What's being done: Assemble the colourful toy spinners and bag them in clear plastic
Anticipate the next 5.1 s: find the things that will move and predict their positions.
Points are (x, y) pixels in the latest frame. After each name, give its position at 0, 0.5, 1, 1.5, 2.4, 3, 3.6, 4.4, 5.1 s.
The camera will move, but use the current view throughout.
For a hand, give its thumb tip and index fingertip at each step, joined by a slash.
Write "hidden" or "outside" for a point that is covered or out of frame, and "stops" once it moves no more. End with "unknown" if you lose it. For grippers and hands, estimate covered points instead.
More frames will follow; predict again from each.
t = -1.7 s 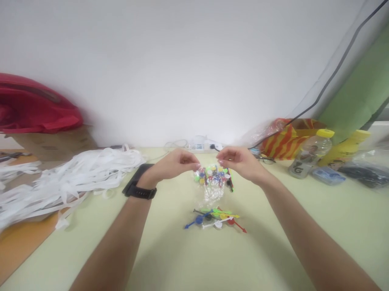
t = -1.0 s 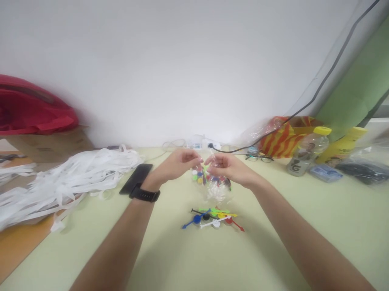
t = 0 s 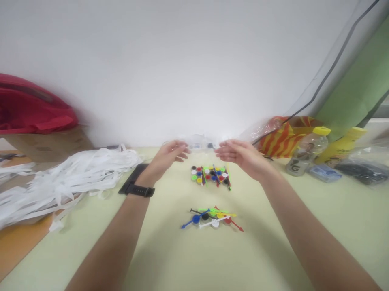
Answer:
clear plastic bag: (204, 150) (217, 158) (200, 155) (211, 190) (194, 171) (188, 163) (190, 167) (198, 167) (204, 171)
green toy spinner: (213, 213) (213, 213) (213, 213) (213, 213) (213, 213) (213, 206) (213, 191) (216, 147) (223, 144)
left hand: (188, 146)/(189, 148) (187, 133)/(198, 141) (179, 129)/(191, 135) (214, 215)/(232, 181) (187, 180)/(188, 164) (192, 174)/(194, 163) (190, 160)/(199, 165) (194, 163)/(209, 171) (203, 183)/(213, 172)
right hand: (227, 143)/(221, 147) (248, 134)/(201, 146) (236, 144)/(193, 153) (223, 223)/(201, 228) (209, 178)/(208, 181) (205, 203)/(198, 204) (206, 184)/(205, 184) (231, 140)/(230, 140) (239, 137)/(240, 137)

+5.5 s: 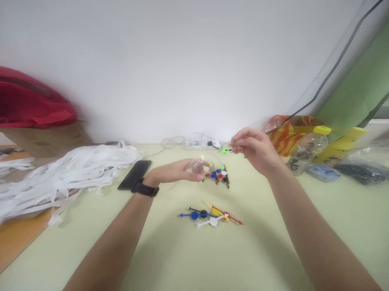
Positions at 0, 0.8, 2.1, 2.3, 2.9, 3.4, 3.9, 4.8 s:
clear plastic bag: (202, 166) (203, 167) (203, 167) (201, 169) (199, 169) (195, 168) (203, 171) (207, 173)
green toy spinner: (224, 150) (212, 164) (192, 180) (188, 180) (186, 181) (182, 179) (191, 183) (195, 185)
yellow toy spinner: (216, 212) (216, 212) (216, 212) (216, 212) (215, 210) (212, 182) (234, 148) (216, 169)
left hand: (205, 179)/(212, 168) (204, 166)/(210, 179) (204, 166)/(213, 171) (202, 165)/(209, 171) (201, 165)/(206, 171) (195, 161)/(203, 169) (206, 168)/(215, 173) (212, 170)/(218, 177)
right hand: (237, 143)/(238, 143) (219, 156)/(219, 153) (225, 158)/(223, 161) (219, 185)/(214, 185) (207, 209)/(201, 203) (208, 176)/(205, 177) (241, 138)/(242, 139) (222, 165)/(219, 164)

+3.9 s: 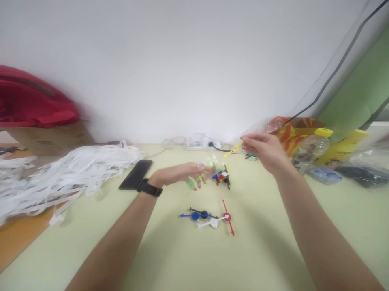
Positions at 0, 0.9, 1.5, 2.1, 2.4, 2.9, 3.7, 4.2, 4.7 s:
clear plastic bag: (204, 171) (208, 173) (203, 171) (202, 170) (205, 170) (209, 174) (202, 172) (194, 169) (194, 167)
green toy spinner: (192, 184) (196, 186) (192, 183) (191, 183) (194, 183) (199, 186) (194, 178) (190, 178) (188, 175)
yellow toy spinner: (236, 149) (218, 169) (204, 174) (201, 174) (203, 175) (209, 178) (203, 176) (199, 174) (197, 171)
red toy spinner: (227, 217) (227, 217) (227, 217) (230, 171) (231, 149) (210, 169) (196, 181) (191, 179) (189, 178)
black toy spinner: (204, 214) (204, 214) (204, 214) (204, 214) (204, 214) (204, 214) (204, 214) (204, 217) (207, 205)
left hand: (207, 169)/(216, 174) (213, 171)/(219, 178) (203, 165)/(211, 170) (198, 163)/(210, 169) (199, 164)/(211, 170) (205, 164)/(221, 172) (199, 160)/(211, 166) (191, 155)/(206, 162) (188, 153)/(203, 161)
right hand: (242, 139)/(243, 140) (223, 166)/(220, 165) (226, 202)/(225, 198) (235, 165)/(236, 165) (247, 147)/(247, 147) (223, 159)/(222, 159) (226, 156)/(228, 158) (189, 218)/(188, 216) (200, 197)/(196, 196)

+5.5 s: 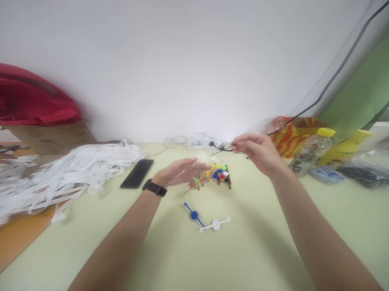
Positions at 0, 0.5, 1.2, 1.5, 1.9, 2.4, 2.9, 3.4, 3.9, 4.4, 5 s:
clear plastic bag: (201, 170) (204, 173) (203, 174) (205, 175) (208, 174) (211, 163) (197, 154) (205, 151) (217, 166) (226, 177) (226, 172)
green toy spinner: (196, 183) (199, 185) (200, 185) (201, 186) (201, 186) (199, 173) (197, 163) (196, 154) (209, 169) (217, 176) (215, 170)
yellow toy spinner: (205, 174) (209, 176) (209, 176) (210, 176) (212, 176) (211, 167) (212, 164) (212, 161) (212, 158) (225, 168) (225, 164)
red toy spinner: hidden hidden hidden hidden (208, 184) hidden hidden hidden (219, 165) (228, 178) (224, 174)
black toy spinner: (224, 149) (216, 158) (229, 151) (213, 164) (203, 176) (205, 168) (194, 156) (199, 152) (211, 163) (221, 173) (220, 166)
blue toy spinner: (194, 215) (194, 215) (194, 215) (194, 215) (194, 215) (194, 215) (194, 215) (190, 211) (234, 141) (240, 148) (233, 174)
left hand: (197, 160)/(213, 171) (203, 161)/(218, 174) (203, 162)/(218, 173) (206, 163)/(219, 175) (208, 162)/(222, 175) (208, 158)/(217, 174) (197, 149)/(198, 153) (208, 157)/(207, 152) (223, 172)/(225, 165) (232, 187)/(232, 179) (229, 176)/(231, 170)
right hand: (238, 144)/(236, 144) (231, 151)/(229, 151) (243, 145)/(242, 143) (229, 157)/(225, 156) (222, 151)/(214, 161) (228, 148)/(227, 148) (202, 214)/(199, 202) (202, 210)/(202, 218) (245, 140)/(238, 138) (248, 144)/(243, 140) (248, 139)/(248, 139)

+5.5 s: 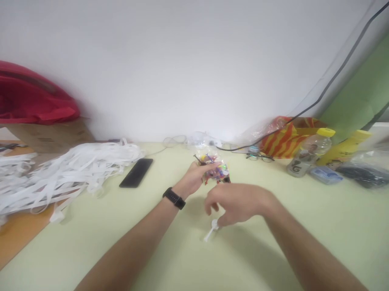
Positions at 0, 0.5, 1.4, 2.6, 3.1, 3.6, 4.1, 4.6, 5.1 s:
clear plastic bag: (211, 163) (205, 160) (219, 172) (219, 169) (221, 172) (221, 171) (223, 178) (200, 236) (208, 224)
green toy spinner: hidden hidden (210, 169) (209, 166) (210, 168) (211, 168) (200, 197) (186, 234) (199, 233)
yellow toy spinner: (207, 159) (204, 160) (216, 170) (215, 168) (218, 171) (218, 169) (211, 195) (202, 228) (210, 217)
red toy spinner: hidden hidden hidden hidden hidden hidden hidden (188, 246) (205, 242)
black toy spinner: (201, 162) (202, 164) (211, 171) (209, 169) (211, 172) (211, 172) (203, 197) (193, 229) (204, 224)
blue toy spinner: (214, 164) (208, 161) hidden hidden hidden hidden (230, 182) (200, 245) (215, 230)
white toy spinner: (215, 224) (199, 188) (223, 164) (226, 163) (226, 168) (224, 168) (218, 196) (210, 231) (217, 220)
left hand: (221, 165)/(219, 161) (217, 170)/(213, 166) (228, 181)/(223, 177) (222, 176)/(217, 175) (225, 184)/(222, 179) (226, 180)/(222, 175) (229, 177)/(231, 175) (208, 196)/(210, 198) (205, 198)/(203, 197)
right hand: (222, 225)/(211, 220) (199, 192)/(200, 197) (222, 153)/(228, 164) (234, 157)/(233, 162) (239, 159)/(229, 162) (235, 157)/(233, 159) (227, 161)/(230, 166) (220, 193)/(216, 182) (216, 194)/(215, 199)

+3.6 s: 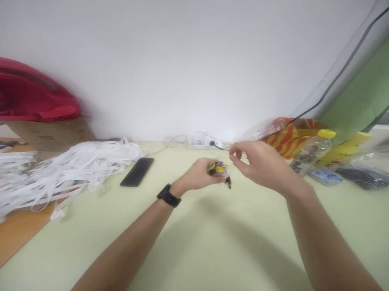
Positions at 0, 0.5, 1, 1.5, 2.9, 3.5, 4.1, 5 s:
clear plastic bag: (222, 171) (224, 178) (201, 235) (209, 224) (208, 226) (206, 229) (208, 225) (206, 222)
green toy spinner: (212, 168) (201, 196) (187, 233) (200, 233) (200, 232) (197, 236) (200, 231) (199, 227)
yellow toy spinner: (219, 169) (212, 195) (203, 227) (211, 217) (209, 217) (209, 222) (210, 217) (210, 213)
red toy spinner: hidden hidden (189, 246) (206, 241) (205, 242) (203, 246) (205, 240) (204, 235)
black toy spinner: (212, 171) (204, 197) (194, 229) (205, 224) (204, 225) (203, 227) (204, 223) (203, 219)
blue toy spinner: hidden (232, 182) (201, 244) (217, 229) (216, 231) (214, 235) (216, 230) (215, 225)
white toy spinner: (226, 168) (219, 196) (211, 231) (218, 220) (216, 224) (215, 228) (216, 223) (216, 220)
left hand: (227, 180)/(223, 175) (230, 177)/(232, 175) (209, 196)/(210, 198) (205, 198)/(204, 196) (206, 199)/(207, 194) (207, 202)/(207, 201) (203, 198)/(202, 197) (198, 194)/(201, 194)
right hand: (236, 157)/(234, 160) (229, 161)/(231, 166) (221, 192)/(217, 182) (217, 194)/(216, 199) (217, 198)/(215, 200) (214, 200)/(216, 202) (217, 194)/(215, 202) (221, 198)/(217, 195)

